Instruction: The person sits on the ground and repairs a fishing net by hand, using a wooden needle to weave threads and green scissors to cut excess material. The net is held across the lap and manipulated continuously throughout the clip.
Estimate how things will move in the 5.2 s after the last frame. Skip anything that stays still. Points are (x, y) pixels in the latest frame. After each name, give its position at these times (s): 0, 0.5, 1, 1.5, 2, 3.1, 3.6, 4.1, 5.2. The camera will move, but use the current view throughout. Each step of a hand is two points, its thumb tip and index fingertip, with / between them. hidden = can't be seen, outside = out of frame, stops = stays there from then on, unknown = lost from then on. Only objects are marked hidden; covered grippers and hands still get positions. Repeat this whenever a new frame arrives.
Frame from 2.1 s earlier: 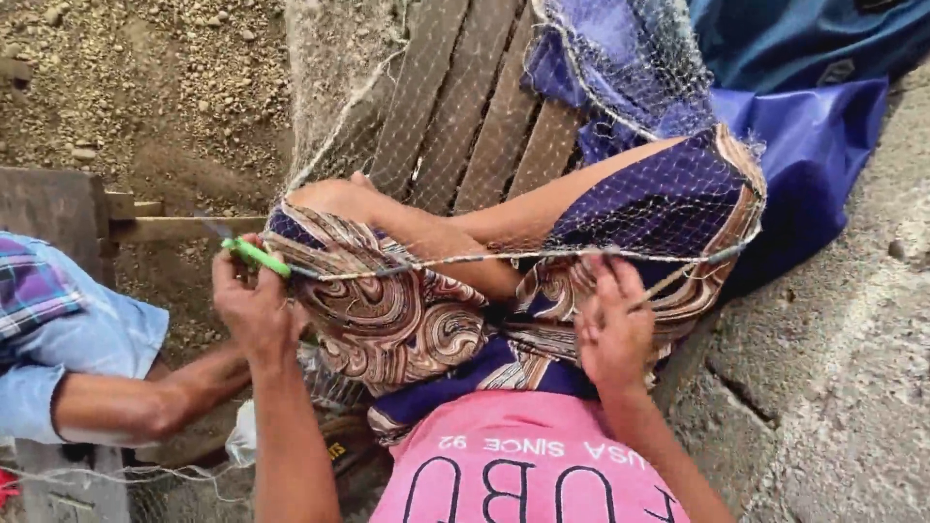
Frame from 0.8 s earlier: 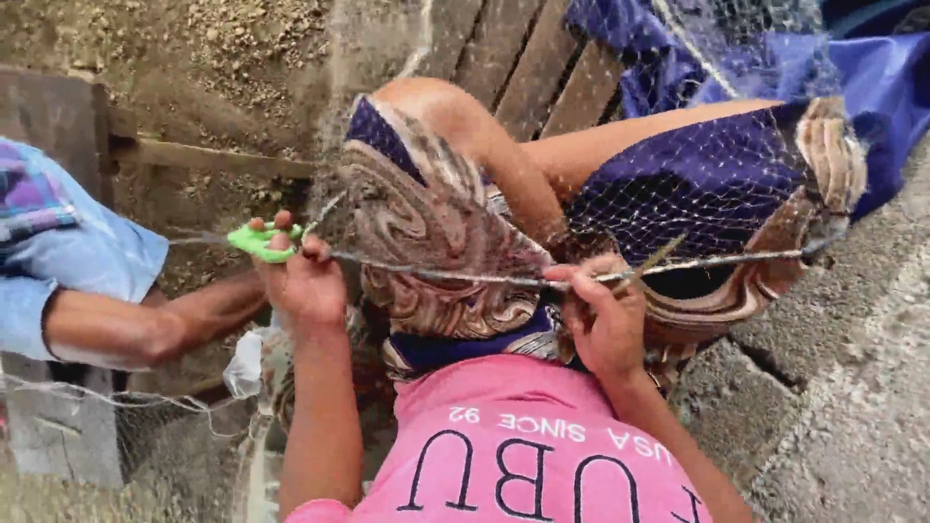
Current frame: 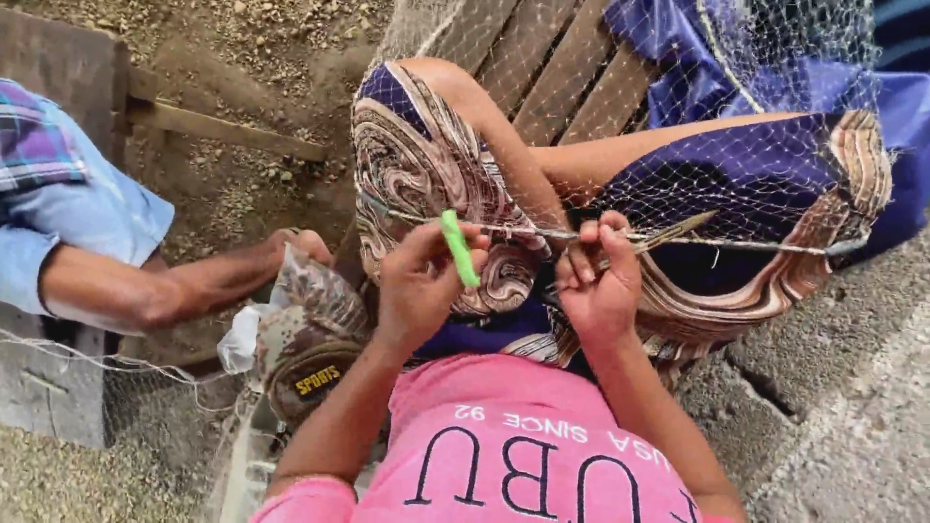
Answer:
green-handled scissors: (458, 244) (499, 279) (548, 305) (520, 264) (527, 266) (510, 276) (530, 293) (547, 282) (565, 297)
white fishing net: (647, 160) (653, 170) (674, 169) (678, 175) (679, 181) (665, 177) (664, 177) (664, 173) (665, 169)
left hand: (494, 258)/(481, 231) (530, 298)/(527, 279) (572, 329)/(569, 315) (499, 283)/(498, 269) (509, 276)/(505, 269) (498, 298)/(493, 292) (516, 320)/(514, 310) (525, 310)/(509, 313) (569, 338)/(574, 322)
right hand: (607, 228)/(609, 220) (610, 233)/(605, 234) (592, 215)/(605, 221) (607, 222)/(609, 222) (606, 234)/(608, 231) (597, 229)/(592, 214) (601, 230)/(593, 229) (600, 224)/(592, 222) (618, 221)/(612, 217)

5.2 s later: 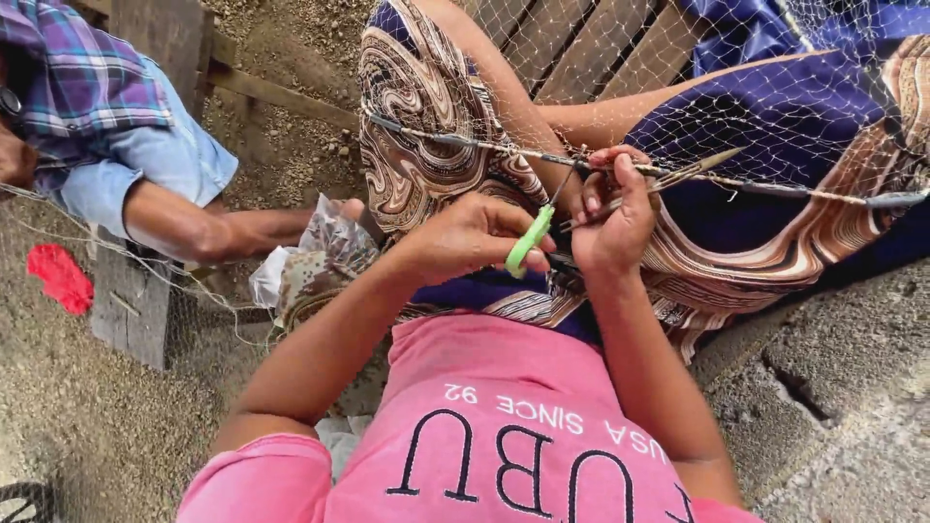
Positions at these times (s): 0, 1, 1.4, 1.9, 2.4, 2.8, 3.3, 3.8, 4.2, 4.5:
green-handled scissors: (542, 221) (591, 215) (598, 206) (599, 203) (546, 217) (502, 257) (500, 254) (481, 271) (459, 292) (459, 292)
wooden netting needle: (671, 177) (674, 176) (674, 176) (673, 176) (666, 187) (661, 195) (656, 194) (652, 195) (663, 200) (662, 198)
left hand: (542, 263)/(551, 251) (587, 237)/(612, 240) (593, 228)/(614, 233) (595, 222)/(613, 229) (546, 247)/(564, 242) (495, 287)/(490, 273) (491, 285)/(474, 263) (446, 290)/(452, 296) (552, 195)/(554, 181) (598, 172)/(597, 167)
right hand: (620, 159)/(615, 155) (626, 159)/(621, 156) (623, 159)/(621, 156) (621, 161)/(618, 156) (604, 172)/(611, 166) (613, 173)/(611, 171) (609, 178)/(608, 170) (609, 176)/(606, 167) (614, 179)/(619, 174) (609, 183)/(614, 178)

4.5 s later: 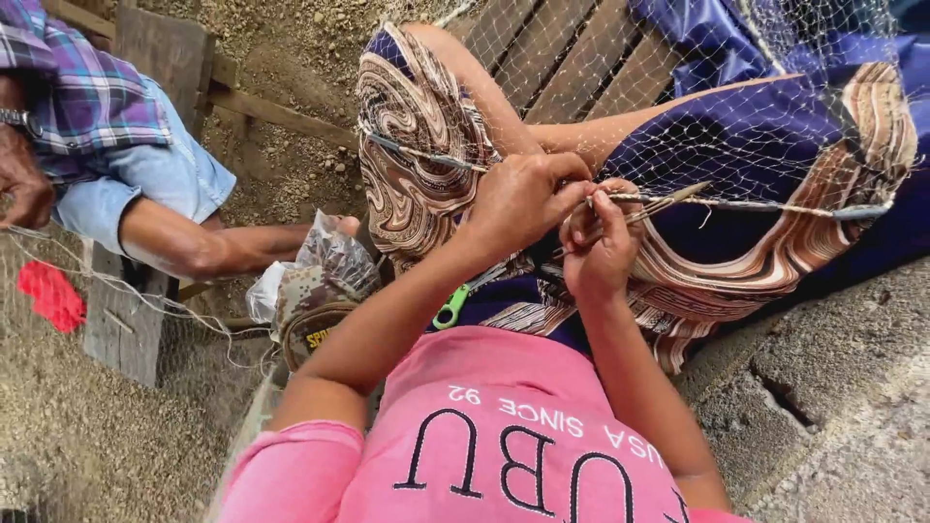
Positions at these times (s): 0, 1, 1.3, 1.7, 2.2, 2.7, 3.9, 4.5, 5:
wooden netting needle: (648, 209) (636, 206) (635, 207) (629, 205) (625, 201) (619, 201) (624, 204) (620, 203) (616, 195)
left hand: (587, 184)/(586, 180) (564, 189)/(572, 183) (568, 176)/(574, 170) (525, 171)/(539, 163) (552, 185)/(561, 175) (542, 191)/(561, 160) (555, 200)/(555, 194) (540, 172)/(544, 182) (449, 318)/(451, 304)
right hand: (597, 196)/(602, 191) (594, 189)/(587, 183) (582, 191)/(581, 185) (576, 194)/(579, 185) (579, 191)/(580, 187) (565, 194)/(566, 184) (576, 202)/(568, 189) (561, 204)/(564, 194) (571, 191)/(564, 191)

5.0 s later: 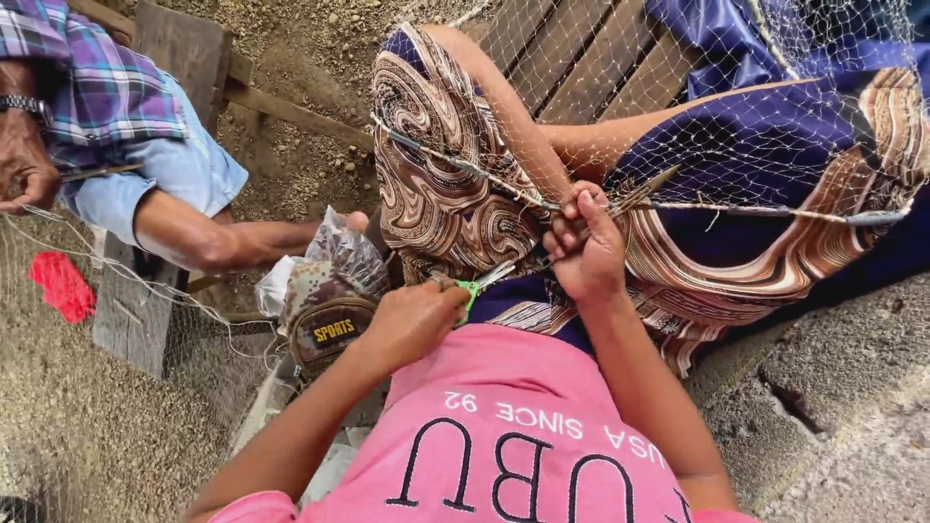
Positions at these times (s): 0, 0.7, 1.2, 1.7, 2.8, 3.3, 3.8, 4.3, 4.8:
green-handled scissors: (472, 289) (484, 271) (524, 228) (527, 224) (513, 229) (526, 252) (520, 249) (527, 249) (532, 247)
left hand: (458, 318)/(461, 304) (472, 298)/(491, 253) (506, 246)/(517, 208) (502, 241)/(519, 206) (500, 259)/(513, 212) (535, 281)/(537, 234) (532, 275)/(524, 266) (537, 283)/(529, 273) (532, 277)/(530, 270)
right hand: (583, 194)/(577, 194) (585, 195)/(576, 192) (587, 199)/(576, 195) (582, 202)/(574, 196) (580, 185)/(576, 178) (578, 187)/(570, 184) (572, 187)/(571, 175) (586, 174)/(582, 160) (594, 183)/(590, 175)

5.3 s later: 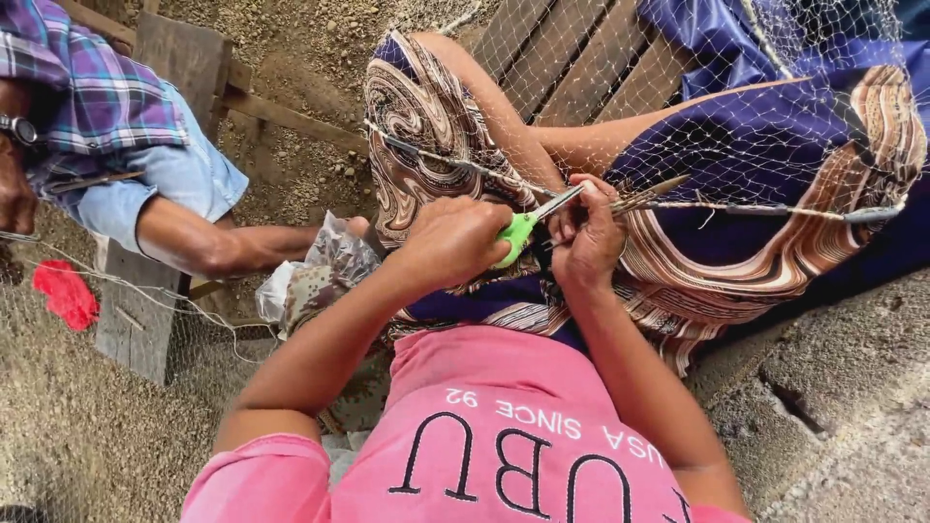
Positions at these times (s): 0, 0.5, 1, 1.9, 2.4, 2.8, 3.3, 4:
green-handled scissors: (527, 222) (530, 200) (531, 195) (492, 265) (482, 279) (506, 244) (517, 227) (523, 207)
left hand: (509, 241)/(491, 244) (500, 226)/(485, 211) (503, 217)/(495, 195) (462, 270)/(471, 253) (465, 300)/(451, 285) (491, 262)/(479, 265) (502, 247)/(474, 251) (488, 226)/(467, 224)
right hand: (582, 188)/(574, 181) (583, 189)/(575, 186) (583, 190)/(576, 191) (573, 170)/(568, 161) (568, 178)/(567, 173) (565, 181)/(566, 175) (572, 180)/(570, 177) (571, 185)/(573, 185)

